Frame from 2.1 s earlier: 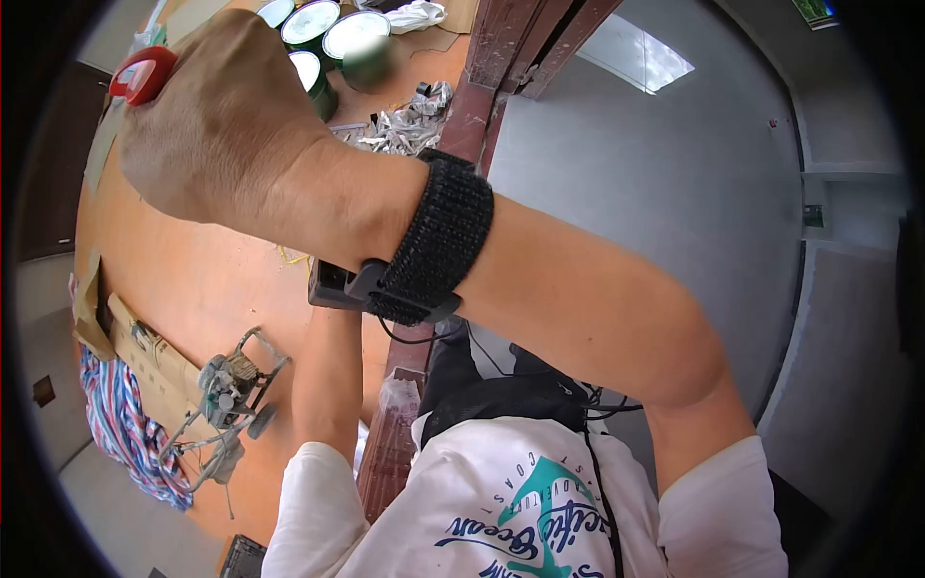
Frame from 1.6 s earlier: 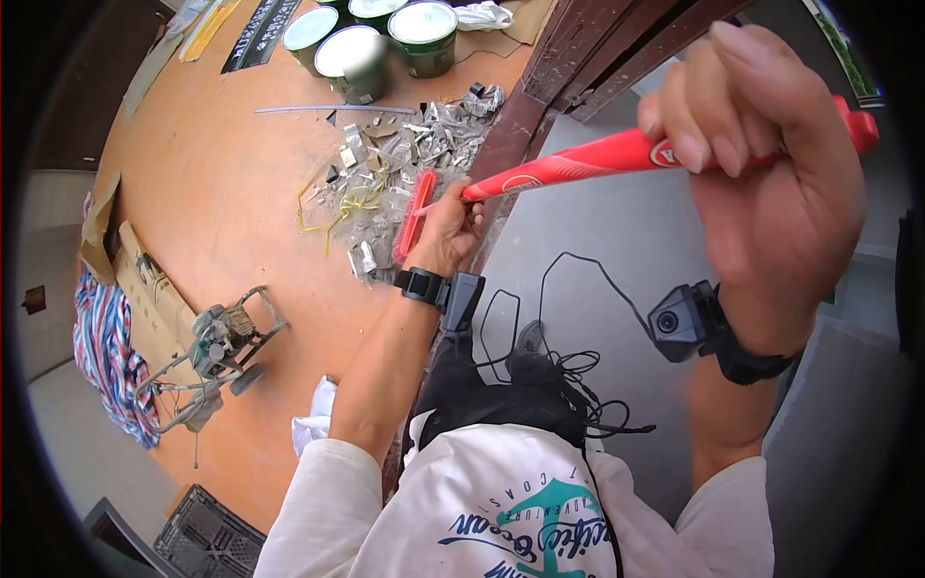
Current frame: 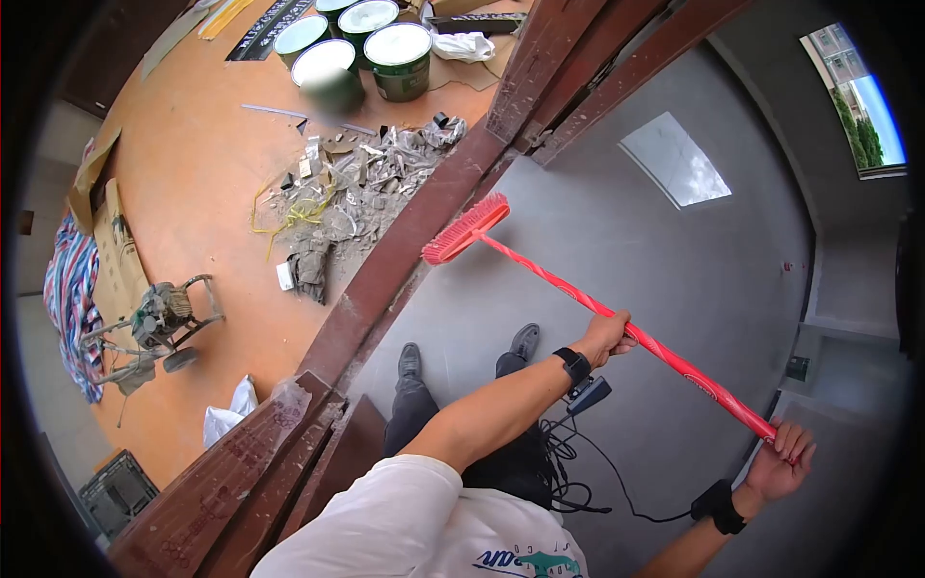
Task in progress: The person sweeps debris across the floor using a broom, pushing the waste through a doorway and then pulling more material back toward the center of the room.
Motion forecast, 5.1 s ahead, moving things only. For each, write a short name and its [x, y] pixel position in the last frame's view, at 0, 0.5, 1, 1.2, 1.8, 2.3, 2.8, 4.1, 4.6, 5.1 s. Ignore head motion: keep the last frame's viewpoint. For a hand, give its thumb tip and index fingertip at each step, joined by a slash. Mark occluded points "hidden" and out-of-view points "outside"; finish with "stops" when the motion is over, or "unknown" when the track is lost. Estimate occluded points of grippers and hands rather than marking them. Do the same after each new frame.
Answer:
red broom: [575, 295] [635, 209] [602, 257] [589, 256] [585, 270] [458, 368] [391, 372] [540, 232] [564, 347] [554, 379]
left hand: [629, 314]/[632, 328] [662, 208]/[665, 217] [633, 251]/[636, 259] [622, 257]/[625, 265] [639, 265]/[645, 277] [508, 316]/[520, 324] [400, 346]/[408, 349] [562, 207]/[576, 207] [614, 336]/[620, 348] unknown
right hand: [816, 438]/[797, 455] [805, 247]/[803, 262] [785, 261]/[784, 278] [782, 262]/[781, 280] [835, 279]/[830, 300] [776, 226]/[771, 259] [414, 291]/[451, 301] [740, 59]/[737, 70] [788, 385]/[787, 382] unknown

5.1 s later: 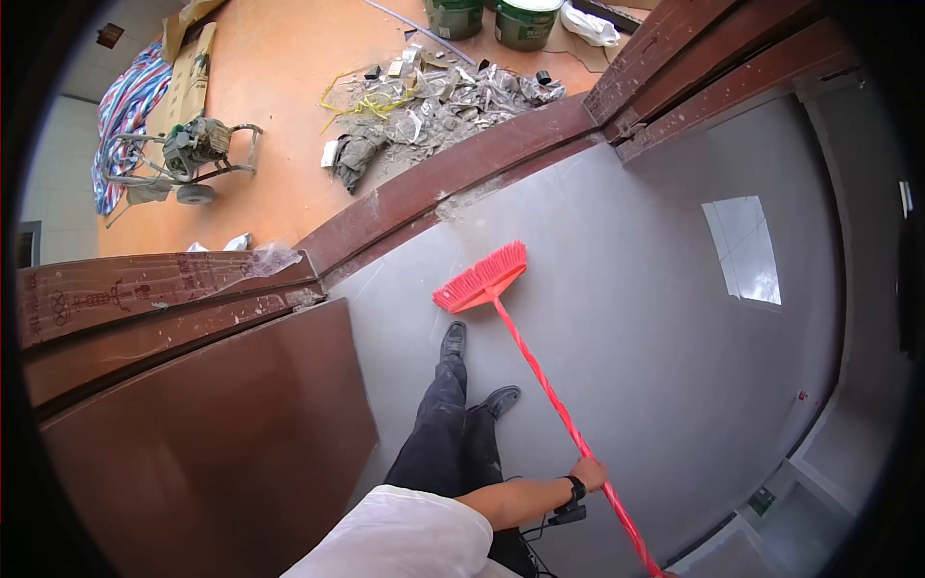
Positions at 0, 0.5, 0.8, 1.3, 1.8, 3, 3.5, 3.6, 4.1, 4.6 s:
red broom: [542, 349] [523, 378] [514, 370] [507, 358] [534, 402] [527, 340] [508, 371] [505, 363] [505, 309] [463, 230]

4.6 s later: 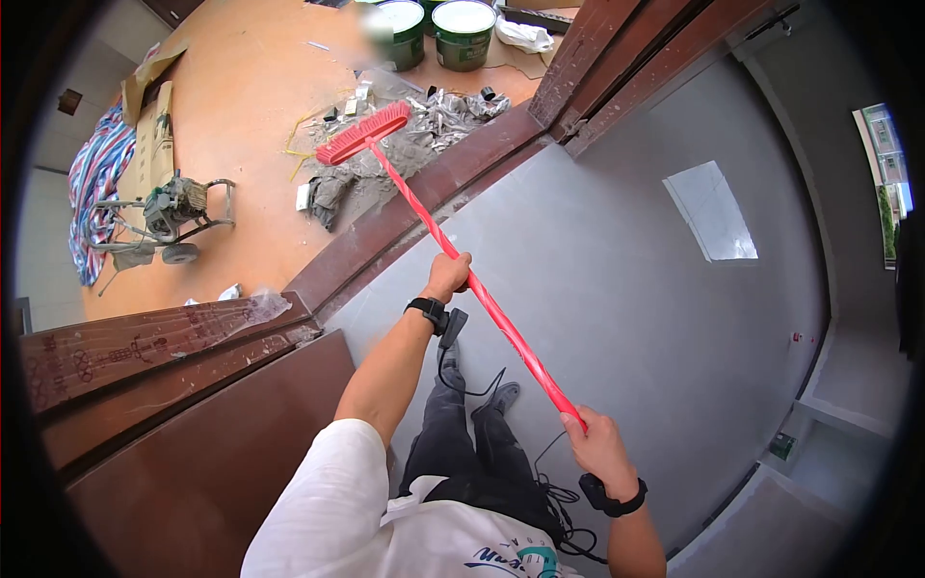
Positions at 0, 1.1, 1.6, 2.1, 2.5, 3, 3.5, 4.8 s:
red broom: [441, 241] [382, 96] [400, 2] [282, 158] [251, 145] [491, 234] [657, 247] [476, 90]
left hand: [468, 260]/[468, 274] [430, 103]/[442, 100] [462, 1]/[474, 2] [366, 155]/[368, 161] [300, 166]/[299, 171] [550, 273]/[552, 287] [655, 283]/[650, 293] [506, 125]/[503, 131]
right hand: [571, 416]/[575, 422] outside unknown

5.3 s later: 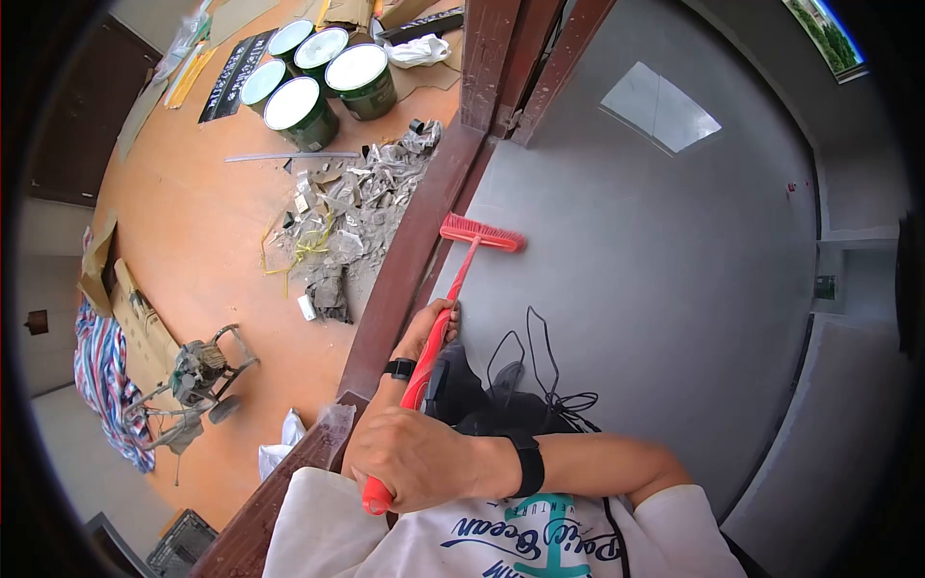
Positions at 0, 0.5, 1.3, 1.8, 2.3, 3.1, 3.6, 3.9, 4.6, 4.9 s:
red broom: [445, 315] [583, 432] [515, 298] [489, 262] [611, 287] [596, 345] [570, 336] [563, 349] [580, 356] [585, 362]
left hand: [451, 301]/[457, 307] [549, 370]/[550, 381] [504, 302]/[518, 301] [519, 237]/[531, 239] [657, 261]/[669, 268] [609, 346]/[614, 354] [585, 337]/[589, 348] [578, 351]/[581, 362] [584, 357]/[586, 368] [599, 363]/[602, 373]
right hand: [374, 485]/[384, 473] outside/[647, 573] [669, 142]/[675, 167] [658, 98]/[671, 121] [831, 220]/[829, 240] [732, 387]/[722, 390] [723, 384]/[712, 384] [718, 403]/[708, 403] [713, 408]/[705, 406] [727, 412]/[718, 410]

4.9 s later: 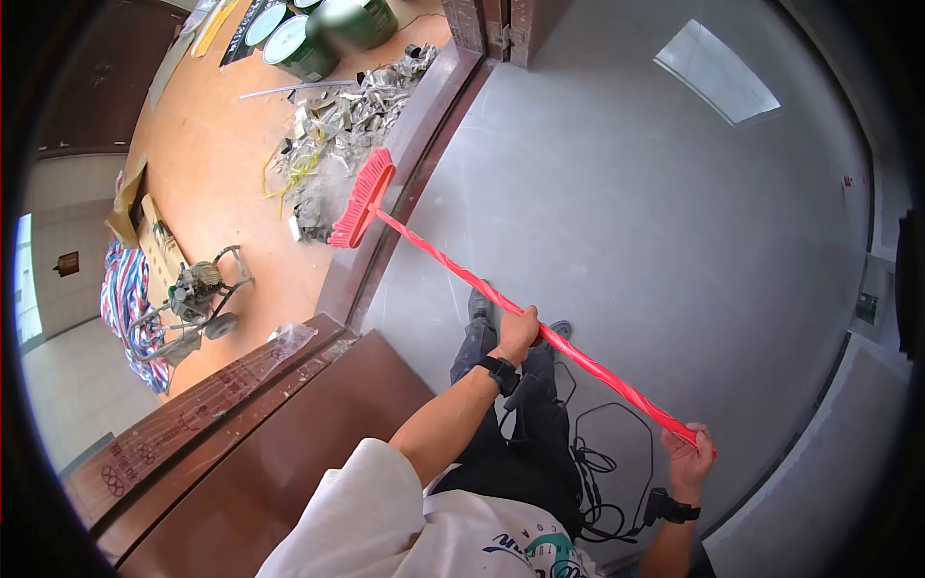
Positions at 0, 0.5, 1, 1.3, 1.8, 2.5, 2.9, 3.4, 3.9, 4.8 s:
red broom: [499, 299] [465, 299] [382, 209] [419, 190] [506, 217] [551, 159] [562, 133] [523, 133] [468, 142] [227, 122]
left hand: [532, 308]/[535, 322] [520, 294]/[526, 306] [447, 182]/[458, 191] [473, 171]/[489, 187] [558, 228]/[566, 245] [576, 174]/[579, 186] [589, 152]/[595, 163] [568, 150]/[578, 166] [519, 156]/[528, 173] [292, 68]/[293, 63]
right hand: [703, 433]/[691, 426] [720, 329]/[704, 329] [693, 68]/[660, 92] [876, 219]/[843, 219] [752, 338]/[733, 334] [822, 250]/[808, 245] [791, 196]/[776, 194] [814, 231]/[800, 228] [780, 208]/[761, 215] unknown

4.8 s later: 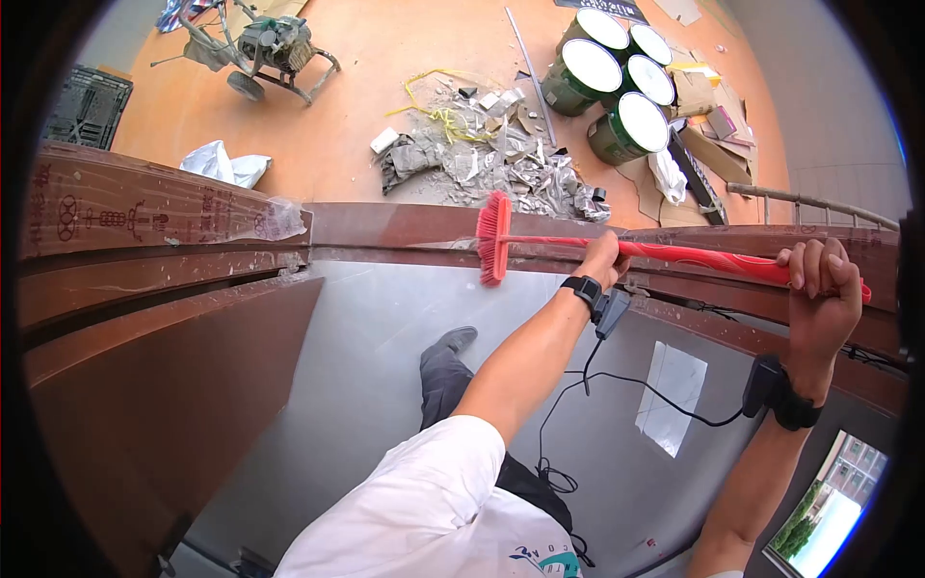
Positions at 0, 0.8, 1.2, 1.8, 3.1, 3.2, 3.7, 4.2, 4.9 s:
red broom: [578, 243] [544, 251] [664, 209] [531, 108] [715, 84] [712, 85] [688, 96] [660, 59] [625, 28]
pile of grey debris and scraps: [484, 156] [484, 156] [484, 156] [484, 156] [484, 156] [484, 156] [484, 156] outside outside
left hand: [615, 236]/[621, 240] [566, 251]/[576, 260] [676, 203]/[686, 210] [503, 123]/[512, 133] [733, 139]/[737, 147] [727, 142]/[729, 149] [671, 140]/[672, 140] [633, 102]/[631, 102] [585, 69]/[584, 69]
right hand: [836, 257]/[830, 290] [799, 286]/[791, 306] [872, 202]/[871, 223] [732, 86]/[731, 105] unknown

